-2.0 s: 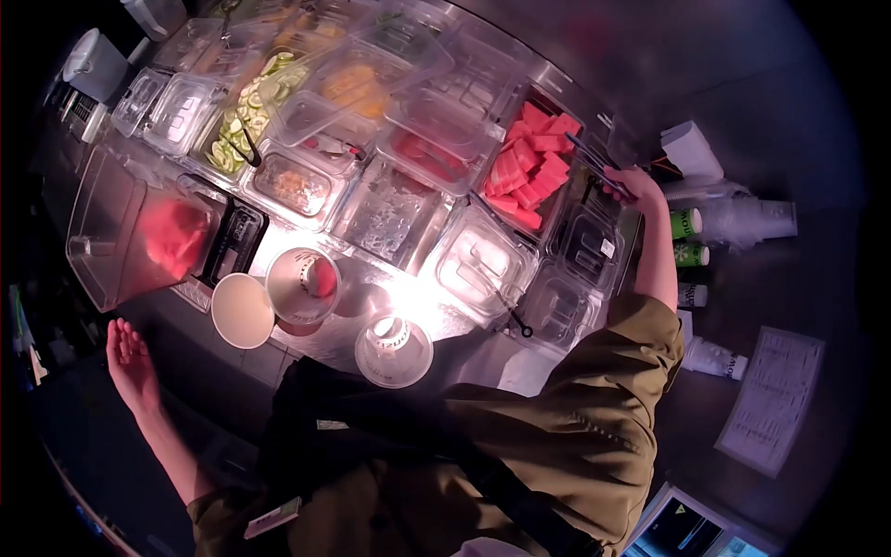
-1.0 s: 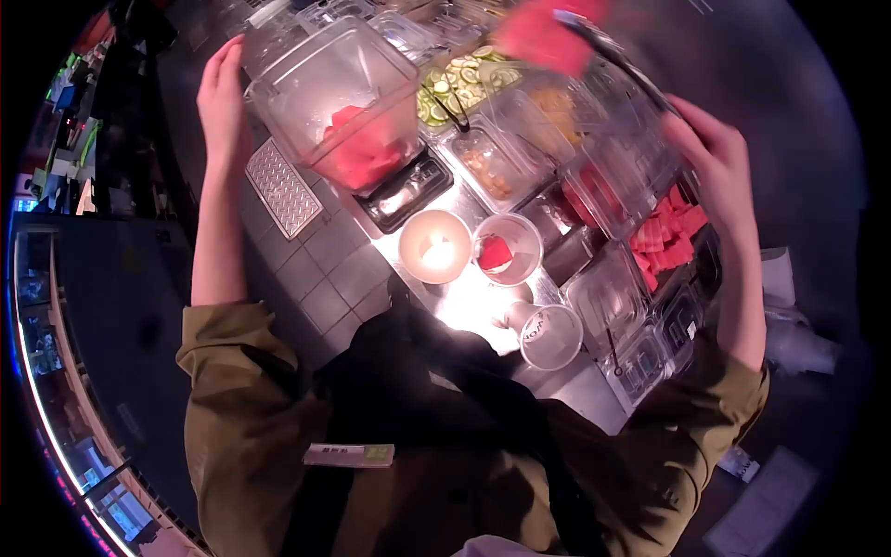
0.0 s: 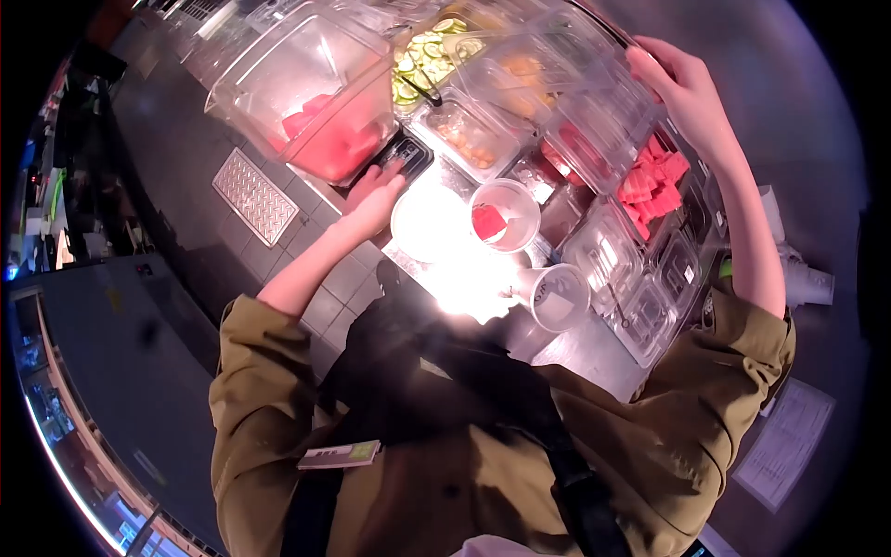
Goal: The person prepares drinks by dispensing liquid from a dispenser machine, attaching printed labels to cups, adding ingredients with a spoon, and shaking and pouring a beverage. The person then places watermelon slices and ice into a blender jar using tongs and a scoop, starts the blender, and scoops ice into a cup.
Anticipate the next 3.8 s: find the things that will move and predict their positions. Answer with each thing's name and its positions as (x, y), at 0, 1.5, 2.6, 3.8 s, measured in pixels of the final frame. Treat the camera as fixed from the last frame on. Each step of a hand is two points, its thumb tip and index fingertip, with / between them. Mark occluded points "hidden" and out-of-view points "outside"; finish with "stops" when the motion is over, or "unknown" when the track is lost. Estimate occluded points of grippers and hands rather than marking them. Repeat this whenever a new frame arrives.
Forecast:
metal tongs: (601, 24) (714, 135) (722, 184) (679, 163)
watermelon slice: hidden (677, 90) (321, 81) (321, 81)
left hand: (394, 195)/(402, 178) (170, 82)/(177, 58) (180, 93)/(187, 66) (511, 166)/(523, 127)
right hand: (630, 55)/(625, 46) (732, 172)/(736, 162) (735, 220)/(740, 217) (689, 175)/(689, 175)

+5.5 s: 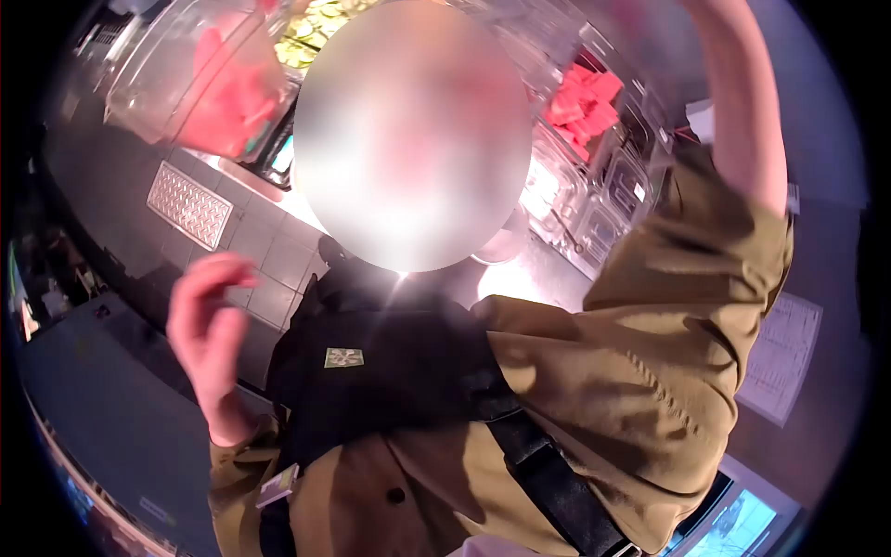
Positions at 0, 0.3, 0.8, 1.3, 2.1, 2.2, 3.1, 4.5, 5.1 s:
clear blender jar: (202, 81) (202, 81) (202, 81) (202, 81) (202, 81) (215, 63) hidden hidden hidden
small watermelon slice: hidden (537, 194) (481, 232) (260, 307) hidden hidden hidden hidden hidden
translucent printed plastic cup: hidden (455, 232) (492, 245) (252, 335) (157, 70) (157, 70) (157, 70) hidden hidden
translucent printed plastic cup: (406, 149) (406, 149) (406, 149) (409, 137) (202, 342) (188, 326) (123, 76) hidden hidden
left hand: (282, 304)/(289, 262) (446, 273)/(434, 196) (492, 267)/(487, 205) (281, 372)/(230, 247) (136, 124)/(120, 91) (143, 135)/(147, 98) unknown
right hand: outside (639, 233)/(642, 207) (606, 114)/(621, 108) (398, 174)/(418, 122) (202, 348)/(313, 356) (197, 339)/(277, 341) (111, 115)/(119, 102) unknown

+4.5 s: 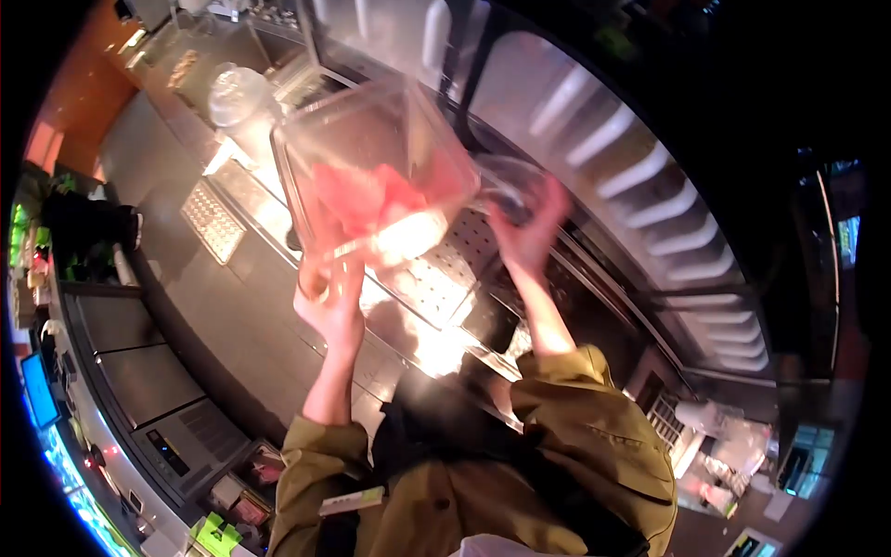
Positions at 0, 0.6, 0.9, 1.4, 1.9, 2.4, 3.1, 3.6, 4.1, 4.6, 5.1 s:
clear blender jar: (373, 174) (431, 157) stops
clear measuring cup: (504, 191) (518, 334) (430, 362) (380, 400) (369, 389) (412, 327) (555, 312) (497, 334) (536, 337) (575, 330) (449, 264)
metal ice scoop: hidden hidden hidden (538, 302) (535, 294) (533, 286) (641, 319) (611, 332) (588, 342) (632, 323) (606, 309)
left hand: (352, 260)/(335, 254) (482, 339)/(404, 280) (471, 386)/(374, 360) (405, 417)/(320, 395) (398, 397)/(317, 394) (463, 341)/(482, 295) (562, 342)/(526, 278) (525, 365)/(443, 309) (535, 363)/(519, 310) (576, 361)/(551, 294) (509, 215)/(435, 114)
right hand: (496, 203)/(544, 177) (545, 302)/(516, 310) (479, 309)/(484, 313) (554, 309)/(556, 315) (523, 283)/(526, 290) (558, 298)/(554, 304) (670, 324)/(675, 325) (545, 325)/(546, 319) (619, 337)/(610, 335) (673, 319)/(669, 320) (634, 314)/(629, 317)

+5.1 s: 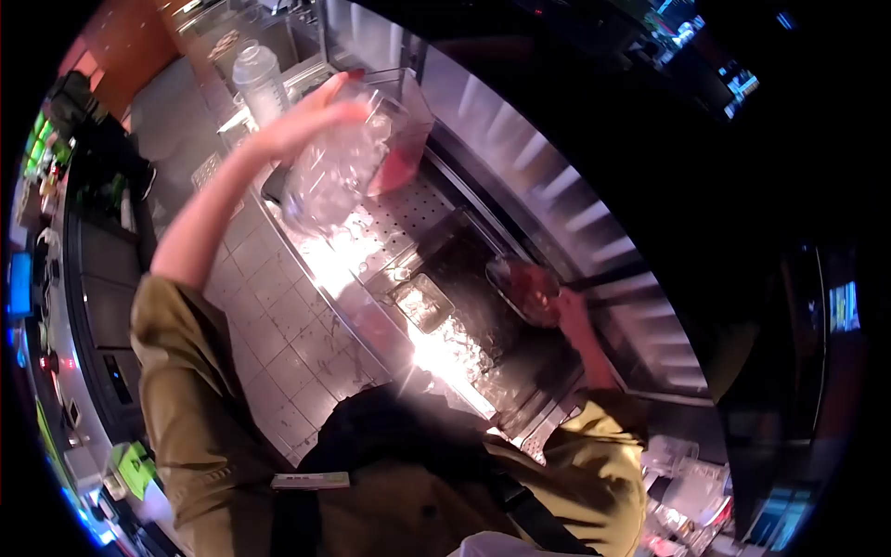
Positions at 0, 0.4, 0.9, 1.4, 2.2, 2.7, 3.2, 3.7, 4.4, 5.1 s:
clear blender jar: (395, 139) (395, 139) (395, 139) (395, 139) (395, 139) (395, 139) (395, 139) (395, 139) (395, 139) (454, 171)
clear measuring cup: (338, 164) (287, 121) (272, 224) (299, 245) (463, 274) (354, 296) (381, 324) (428, 294) (339, 127) (359, 142)
metal ice scoop: (525, 290) (493, 312) hidden hidden (509, 270) (465, 349) (480, 343) (499, 289) hidden hidden
left hand: (365, 117)/(354, 76) (327, 91)/(337, 98) (234, 196)/(240, 188) (289, 278)/(244, 229) (461, 303)/(444, 232) (386, 309)/(324, 237) (377, 346)/(367, 273) (394, 315)/(404, 234) (354, 85)/(377, 91) (351, 143)/(322, 106)
right hand: (554, 298)/(550, 302) (493, 334)/(492, 337) (466, 294)/(468, 296) (466, 289)/(463, 292) (557, 261)/(568, 264) (493, 336)/(497, 337) (509, 342)/(509, 341) (560, 296)/(568, 267) (386, 233)/(406, 233) (443, 247)/(449, 243)

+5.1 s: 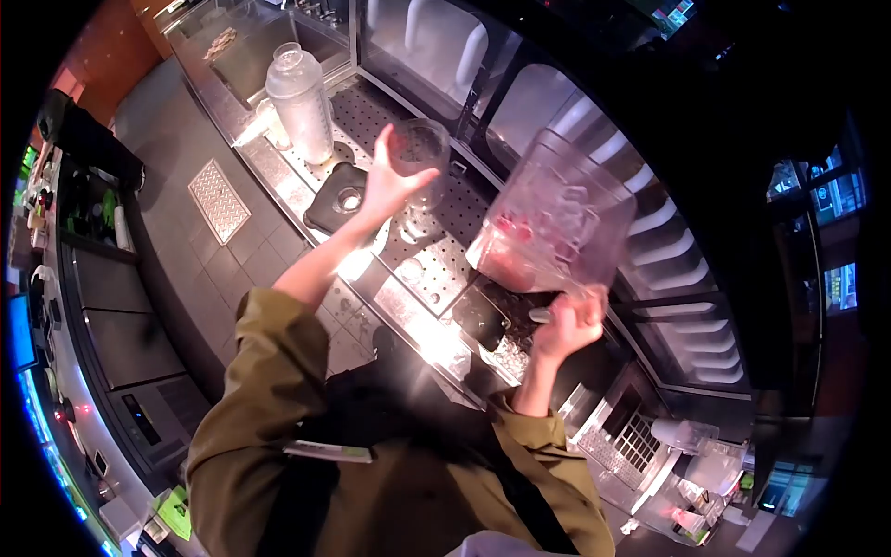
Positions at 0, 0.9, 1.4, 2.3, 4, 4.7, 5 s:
clear blender jar: (554, 216) (303, 264) (130, 169) (153, 32) outside outside outside
clear measuring cup: (418, 162) (448, 170) stops
black square blender lid: (338, 201) (194, 200) (101, 133) (146, 16) outside hidden hidden
left hand: (432, 174)/(388, 127) (187, 215)/(175, 202) (99, 166)/(99, 149) (146, 23)/(157, 6) unknown
right hand: (561, 299)/(568, 296) (341, 306)/(368, 270) (130, 158)/(136, 147) (149, 33)/(155, 32) outside outside (168, 26)/(182, 14)

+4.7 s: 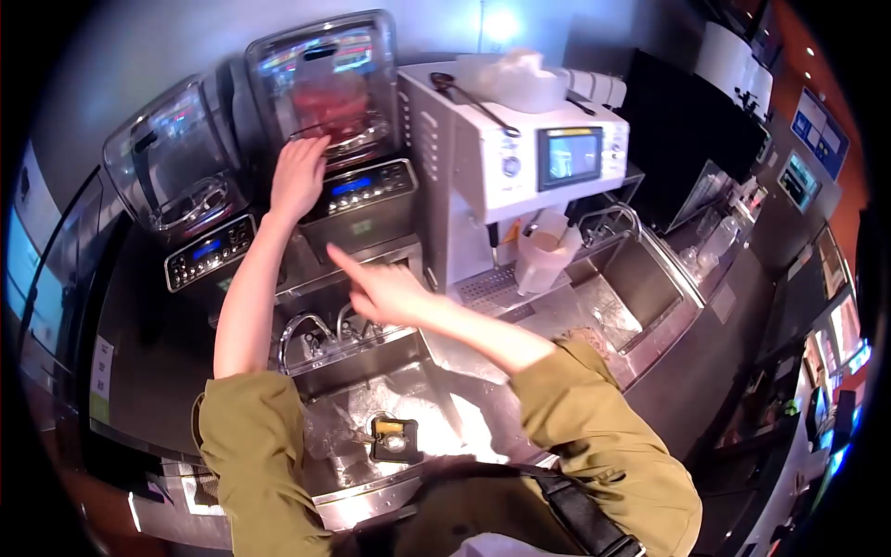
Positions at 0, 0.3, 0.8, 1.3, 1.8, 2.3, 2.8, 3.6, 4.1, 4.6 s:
clear blender sound cover: (324, 86) (388, 70) hidden hidden hidden hidden hidden hidden hidden hidden
clear shaker cup with pale liquid: hidden hidden hidden (738, 192) (738, 192) (738, 189) (747, 196) (734, 228) (727, 224) (720, 235)
left hand: (321, 160)/(325, 138) (357, 186)/(340, 164) (750, 295)/(754, 289) (795, 275)/(796, 274) (758, 203)/(756, 200) (742, 190)/(738, 181) (750, 193)/(750, 190) (738, 224)/(743, 225) (732, 220)/(737, 220) (725, 227)/(728, 227)
right hand: (362, 299)/(338, 243) (622, 391)/(615, 359) (749, 347)/(740, 340) (785, 365)/(784, 367) (777, 251)/(775, 249) (767, 247)/(765, 249) (756, 214)/(752, 213) (714, 248)/(708, 244) stops

